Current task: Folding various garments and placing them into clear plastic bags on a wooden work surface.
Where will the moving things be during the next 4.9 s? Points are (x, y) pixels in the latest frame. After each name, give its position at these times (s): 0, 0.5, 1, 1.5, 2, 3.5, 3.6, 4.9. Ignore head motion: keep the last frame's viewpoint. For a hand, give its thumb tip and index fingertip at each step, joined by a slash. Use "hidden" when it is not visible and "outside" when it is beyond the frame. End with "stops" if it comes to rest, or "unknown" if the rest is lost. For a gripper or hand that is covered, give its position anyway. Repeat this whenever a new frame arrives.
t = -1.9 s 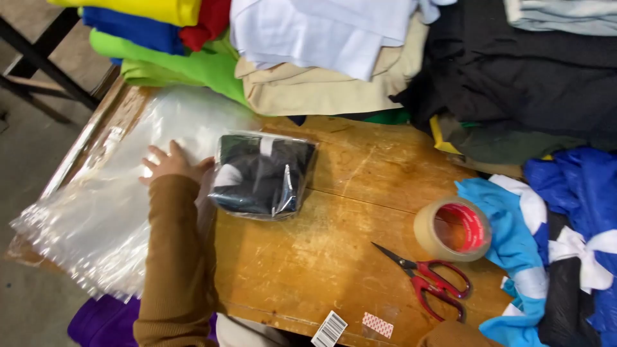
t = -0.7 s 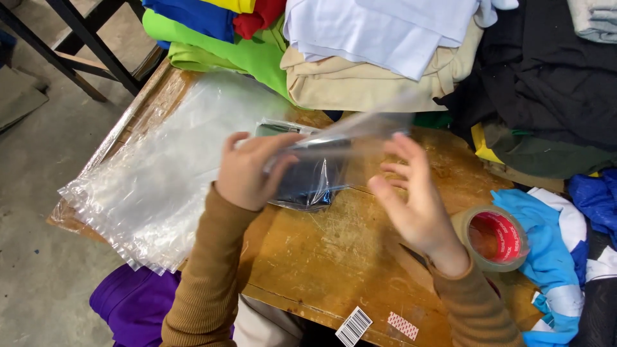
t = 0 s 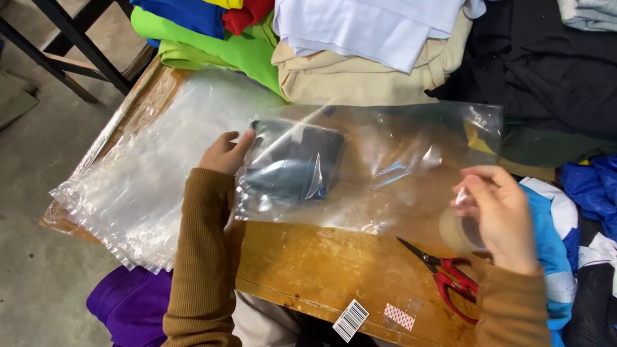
clear plastic bag: (371, 166) (460, 142) (430, 207) (359, 193) (346, 198) (368, 199) (365, 200) (421, 184)
bagged black garment package: (294, 162) (296, 161) (222, 109) (261, 103) (344, 133) (455, 115) (431, 108) (336, 90)
left hand: (247, 128)/(240, 136) (278, 143)/(255, 140) (201, 92)/(179, 86) (227, 80)/(244, 77) (308, 101)/(314, 114) (346, 230)/(356, 180) (345, 233)/(359, 184) (328, 166)/(317, 129)
right hand: (469, 179)/(465, 176) (573, 179)/(579, 166) (519, 180)/(518, 166) (422, 191)/(431, 172) (407, 221)/(406, 225) (440, 149)/(488, 123) (422, 142)/(466, 118) (344, 229)/(345, 203)

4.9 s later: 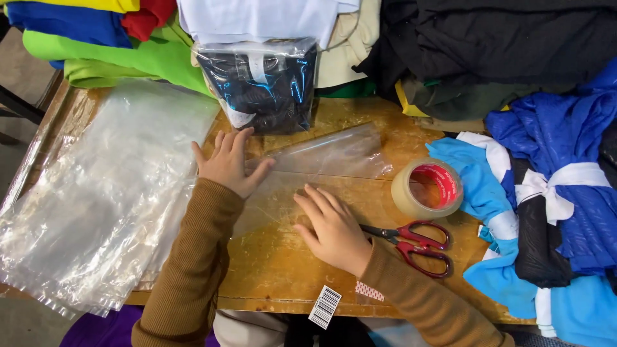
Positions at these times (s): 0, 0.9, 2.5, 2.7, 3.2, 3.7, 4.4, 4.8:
royal blue garment bundle with white tie: (569, 178) (569, 178) hidden (503, 147) (323, 203) outside (485, 165) (485, 165)
black garment bundle with white tie: (538, 229) (538, 229) (538, 229) (538, 229) (538, 229) (538, 229) (538, 229) (536, 198)
left hand: (271, 163)/(251, 128) (332, 198)/(332, 164) (316, 191)/(305, 163) (323, 193)/(307, 166) (273, 196)/(261, 161) (297, 183)/(288, 157) (311, 185)/(306, 165) (312, 186)/(308, 167)
right hand: (298, 223)/(295, 196) (443, 224)/(457, 186) unknown

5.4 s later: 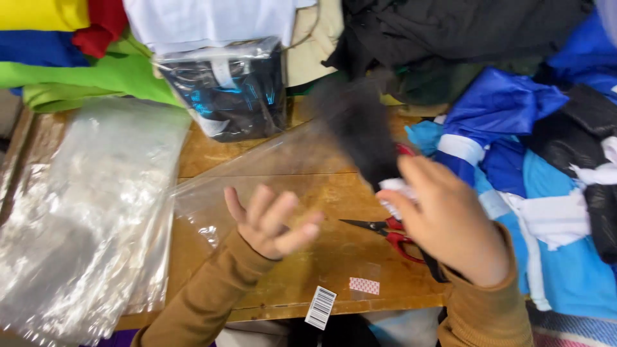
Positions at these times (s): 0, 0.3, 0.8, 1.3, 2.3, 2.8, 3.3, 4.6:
black garment bundle with white tie: (386, 173) (335, 211) (314, 190) (301, 192) (321, 262) (319, 262) (321, 248) (312, 226)
left hand: (321, 214)/(315, 218) (302, 193)/(313, 178) (292, 207)/(287, 168) (302, 202)/(294, 170) (281, 277)/(298, 268) (273, 253)/(310, 249) (303, 229)/(321, 210) (291, 256)/(296, 214)
right hand: (386, 195)/(399, 179) (334, 228)/(322, 188) (338, 196)/(339, 169) (322, 197)/(328, 159) (361, 280)/(343, 254) (377, 277)/(336, 229) (347, 280)/(300, 214) (324, 262)/(309, 197)

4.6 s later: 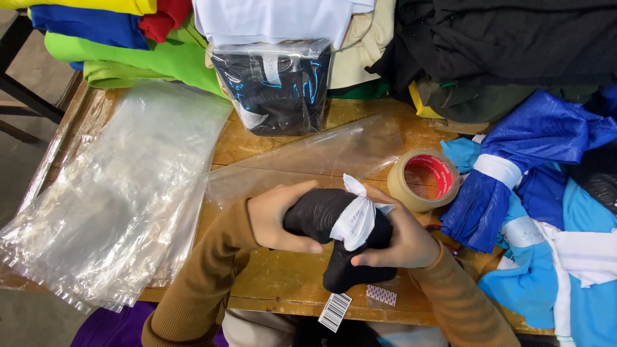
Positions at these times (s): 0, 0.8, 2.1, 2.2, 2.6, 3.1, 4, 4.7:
black garment bundle with white tie: (349, 227) (355, 217) (348, 211) (332, 213) (306, 218) (307, 221) (310, 220) (360, 229)
left hand: (318, 254)/(325, 214) (299, 190)/(302, 172) (318, 199)/(322, 161) (304, 203)/(298, 160) (275, 183)/(293, 196) (281, 159)/(289, 175) (280, 138)/(280, 156) (335, 210)/(340, 189)
right hand: (349, 265)/(341, 199) (364, 252)/(356, 189) (357, 254)/(340, 217) (351, 259)/(343, 203) (328, 234)/(346, 182) (336, 272)/(327, 223) (361, 232)/(329, 231) (396, 266)/(370, 196)

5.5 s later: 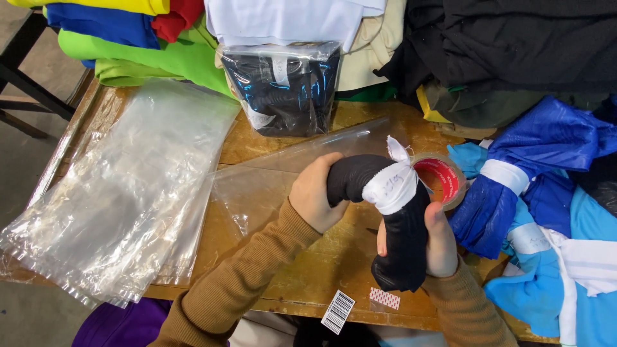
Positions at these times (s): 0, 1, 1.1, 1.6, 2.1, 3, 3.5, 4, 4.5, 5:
clear plastic bag: (294, 169) (294, 169) (294, 169) (294, 169) (294, 169) (294, 169) (295, 179) (284, 177) (275, 136) (292, 174)
black garment bundle with white tie: (388, 193) (376, 205) (380, 208) (385, 204) (381, 201) (398, 190) (413, 185) (437, 187) (441, 182) (453, 181)
left hand: (346, 192)/(343, 156) (359, 206)/(360, 163) (364, 213)/(363, 159) (403, 261)/(384, 157) (381, 246)/(378, 162) (341, 213)/(333, 167) (327, 199)/(322, 190) (262, 184)/(262, 202) (275, 182)/(276, 186) (248, 214)/(248, 208)
right hand: (444, 206)/(377, 196) (412, 212)/(405, 176) (416, 213)/(409, 176) (395, 214)/(379, 190) (378, 229)/(360, 215) (397, 226)/(404, 173) (405, 213)/(424, 162) (444, 217)/(441, 164) (444, 214)/(458, 159) (453, 202)/(465, 158)

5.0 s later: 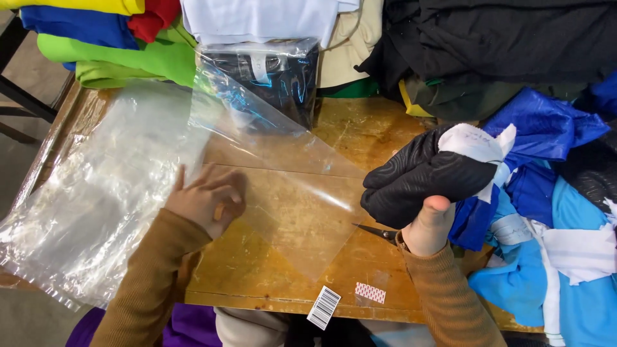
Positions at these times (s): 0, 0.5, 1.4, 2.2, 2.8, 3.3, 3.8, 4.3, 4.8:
clear plastic bag: (270, 169) (263, 170) (253, 191) (256, 193) (247, 186) (240, 194) (229, 196) (238, 196) (224, 199)
black garment bundle with white tie: (434, 173) (437, 167) (362, 231) (352, 231) (310, 201) (266, 219) (247, 199) (234, 189) (225, 188)
left hand: (234, 211)/(234, 206) (353, 251)/(334, 223) (320, 210)/(323, 213) (313, 209)/(316, 211) (344, 234)/(340, 234) (352, 248)/(345, 246) (341, 255)/(339, 246) (265, 251)/(276, 222) (287, 240)/(299, 219)
right hand: (433, 194)/(445, 150) (436, 177)/(442, 141) (352, 253)/(367, 192) (336, 234)/(353, 197) (327, 237)/(328, 181) (304, 205)/(276, 181) (258, 207)/(223, 202) (248, 204)/(220, 192) (244, 199)/(216, 198)

